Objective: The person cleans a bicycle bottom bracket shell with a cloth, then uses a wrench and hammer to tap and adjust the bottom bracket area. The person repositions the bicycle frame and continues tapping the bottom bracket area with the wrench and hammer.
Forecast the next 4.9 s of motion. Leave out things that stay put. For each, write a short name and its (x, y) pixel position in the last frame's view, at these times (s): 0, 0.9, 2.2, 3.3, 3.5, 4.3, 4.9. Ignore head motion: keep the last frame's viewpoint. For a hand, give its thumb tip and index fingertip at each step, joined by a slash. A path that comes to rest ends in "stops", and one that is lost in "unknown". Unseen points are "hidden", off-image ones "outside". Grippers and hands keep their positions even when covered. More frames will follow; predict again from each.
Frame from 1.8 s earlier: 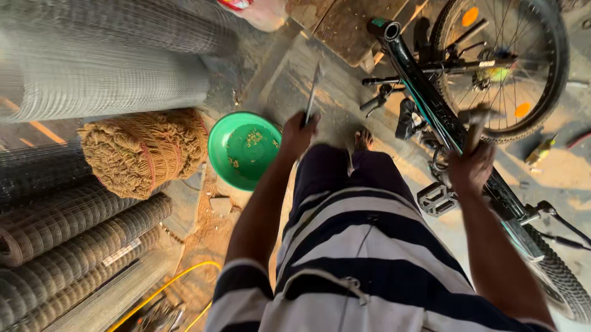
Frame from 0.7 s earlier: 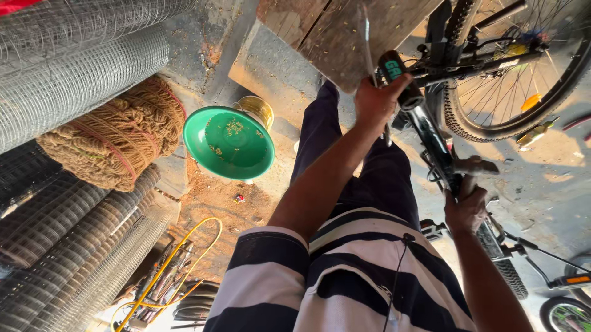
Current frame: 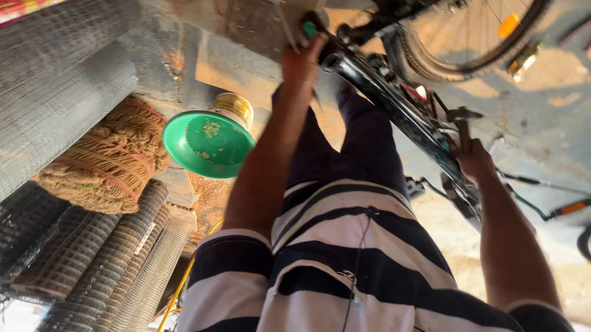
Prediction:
silver open-ended wrench: (295, 51) (296, 36) (286, 56) (310, 82) (307, 82) (310, 82) (305, 81)
hammer with wooden handle: (464, 132) (450, 152) (445, 122) (440, 104) (438, 96) (422, 93) (400, 93)
black and teal bicycle frame: (416, 124) (403, 120) (392, 113) (403, 102) (401, 100) (391, 99) (387, 110)
left hand: (323, 35)/(309, 42) (326, 24)/(312, 32) (304, 33)/(295, 50) (313, 83)/(303, 88) (312, 82)/(302, 89) (315, 83)/(303, 90) (310, 81)/(295, 90)
right hand: (448, 142)/(466, 145) (439, 160)/(442, 167) (419, 140)/(450, 119) (423, 127)/(442, 119) (423, 121)/(441, 116) (407, 115)/(425, 99) (389, 109)/(401, 81)

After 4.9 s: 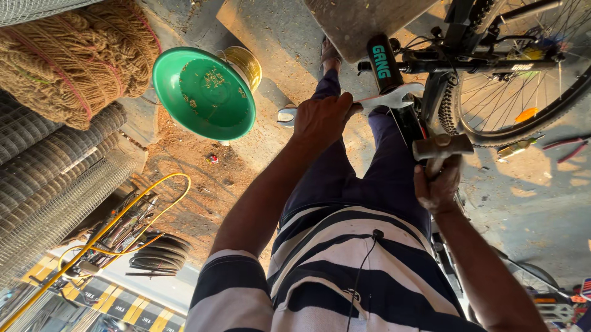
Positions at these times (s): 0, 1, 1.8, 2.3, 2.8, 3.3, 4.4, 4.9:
silver open-ended wrench: (356, 106) (355, 104) (358, 103) (359, 103) (353, 102) (355, 101) (357, 83) (342, 93)
hammer with wooden handle: (437, 160) (413, 144) (417, 123) (420, 122) (421, 141) (419, 123) (427, 135) (431, 136)
black and teal bicycle frame: (414, 138) (414, 138) (414, 138) (414, 138) (414, 138) (414, 138) (477, 139) (474, 127)
left hand: (363, 109)/(342, 109) (361, 109)/(340, 111) (362, 110)/(343, 111) (363, 106)/(345, 109) (359, 107)/(338, 109) (360, 107)/(341, 107) (375, 103)/(360, 97) (356, 101)/(345, 102)
right hand: (418, 168)/(445, 151) (419, 145)/(425, 146) (412, 128)/(421, 124) (415, 126)/(426, 119) (423, 138)/(427, 136) (420, 134)/(431, 129) stops

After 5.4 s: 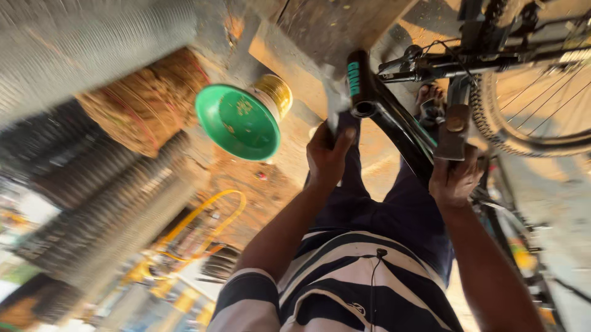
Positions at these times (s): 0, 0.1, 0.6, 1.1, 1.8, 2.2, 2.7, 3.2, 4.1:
silver open-ended wrench: (332, 120) (346, 126) (375, 153) (390, 150) (365, 128) (360, 126) (360, 126) (360, 126) (351, 120)
hammer with wooden handle: (452, 146) (463, 140) (502, 133) (498, 142) (498, 161) (452, 149) (441, 197) (460, 159) (482, 157)
black and teal bicycle frame: (417, 152) (414, 150) (416, 134) (408, 125) (412, 178) (412, 178) (412, 178) (412, 178) (447, 171)
left hand: (351, 130)/(345, 134) (348, 141)/(344, 145) (369, 166)/(371, 156) (395, 155)/(395, 150) (370, 130)/(360, 130) (363, 128)/(354, 131) (364, 128)/(353, 130) (364, 128)/(353, 131) (357, 129)/(346, 134)
right hand: (439, 149)/(452, 144) (449, 145)/(462, 138) (481, 135)/(498, 131) (476, 142)/(501, 127) (497, 154)/(494, 141) (440, 146)/(455, 147) (410, 177)/(422, 166) (454, 157)/(464, 157) (454, 164)/(484, 157)

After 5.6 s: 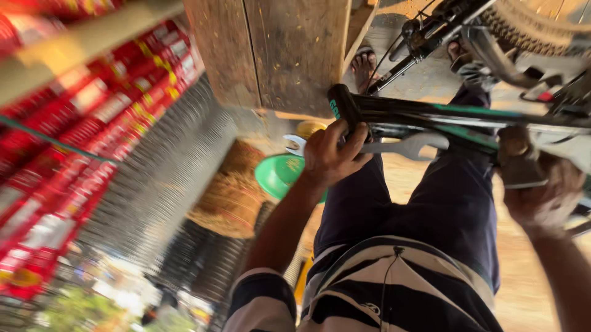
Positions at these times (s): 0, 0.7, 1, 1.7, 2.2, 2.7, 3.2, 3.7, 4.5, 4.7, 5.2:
silver open-ended wrench: (369, 148) (316, 95) (304, 92) (284, 114) (312, 114) (324, 118) (321, 112) (324, 107) (338, 115) (332, 114) (337, 85)
hammer with wooden handle: (525, 168) (465, 126) (453, 105) (479, 136) (462, 155) (375, 164) (433, 312) (436, 145) (451, 143) (436, 169) (315, 159)
black and teal bicycle frame: (466, 124) (440, 136) (421, 123) (481, 169) (469, 168) (469, 168) (469, 168) (469, 168) (429, 154) (430, 141) (403, 137)
left hand: (367, 149)/(364, 126) (331, 104)/(325, 99) (305, 91)/(306, 93) (289, 121)/(277, 120) (319, 126)/(307, 105) (333, 133)/(322, 114) (330, 127)/(318, 111) (333, 121)/(325, 101) (333, 127)/(346, 106) (328, 129)/(342, 108) (310, 116)/(326, 90)
right hand: (495, 169)/(532, 159) (458, 140)/(484, 134) (439, 130)/(466, 127) (472, 150)/(495, 158) (442, 166)/(461, 159) (369, 179)/(368, 167) (435, 322)/(447, 300) (410, 142)/(445, 155) (440, 139)/(450, 137) (417, 166)/(435, 166) (312, 153)/(306, 155)

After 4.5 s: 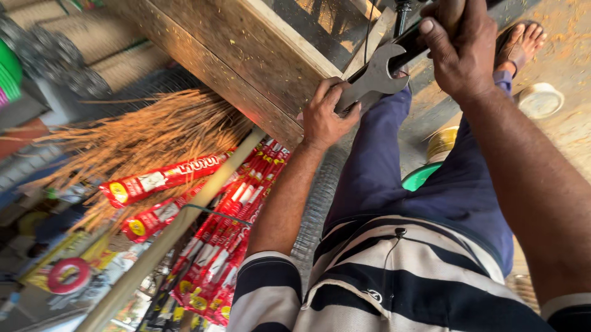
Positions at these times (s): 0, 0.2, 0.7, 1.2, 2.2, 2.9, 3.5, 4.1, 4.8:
silver open-ended wrench: (351, 94) (347, 97) (327, 77) (301, 73) (304, 68) (312, 85) (316, 81) (321, 82) (324, 83)
hammer with wooden handle: (450, 13) (482, 44) (422, 151) (401, 146) (404, 142) (451, 170) (368, 133) (403, 132) (400, 137)
black and teal bicycle frame: (411, 44) (422, 34) (399, 57) (399, 50) (391, 60) stops
left hand: (358, 105)/(348, 83) (356, 110)/(351, 88) (328, 111)/(329, 87) (312, 92)/(309, 84) (310, 81)/(300, 85) (315, 89)/(311, 82) (333, 95)/(329, 84) (337, 94)/(330, 83) (339, 96)/(332, 84)
right hand: (427, 23)/(445, 10) (455, 63)/(477, 44) (410, 147)/(409, 154) (396, 141)/(393, 144) (399, 137)/(397, 141) (441, 178)/(438, 173) (365, 152)/(370, 127) (384, 150)/(405, 130) (387, 157)/(411, 134)

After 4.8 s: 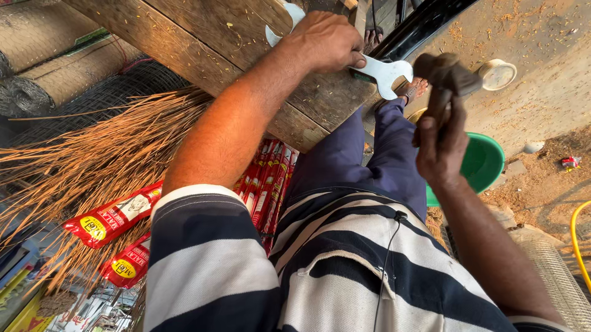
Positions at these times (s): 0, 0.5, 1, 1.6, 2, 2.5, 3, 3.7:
silver open-ended wrench: (344, 55) (344, 57) (359, 43) (415, 45) outside (445, 82) (513, 44) (471, 25)
hammer with wooden handle: (441, 95) (553, 200) (482, 7) outside outside outside outside outside
black and teal bicycle frame: (429, 20) (429, 20) (447, 3) outside outside (421, 15) stops
left hand: (363, 66)/(350, 57) (361, 66)/(349, 56) (367, 54)/(355, 42) (434, 60)/(409, 33) outside (451, 77)/(463, 80) (523, 32)/(515, 55) (475, 25)/(463, 19)
right hand: (431, 118)/(452, 91) (512, 166)/(558, 135) (459, 33)/(487, 4) outside outside outside outside outside

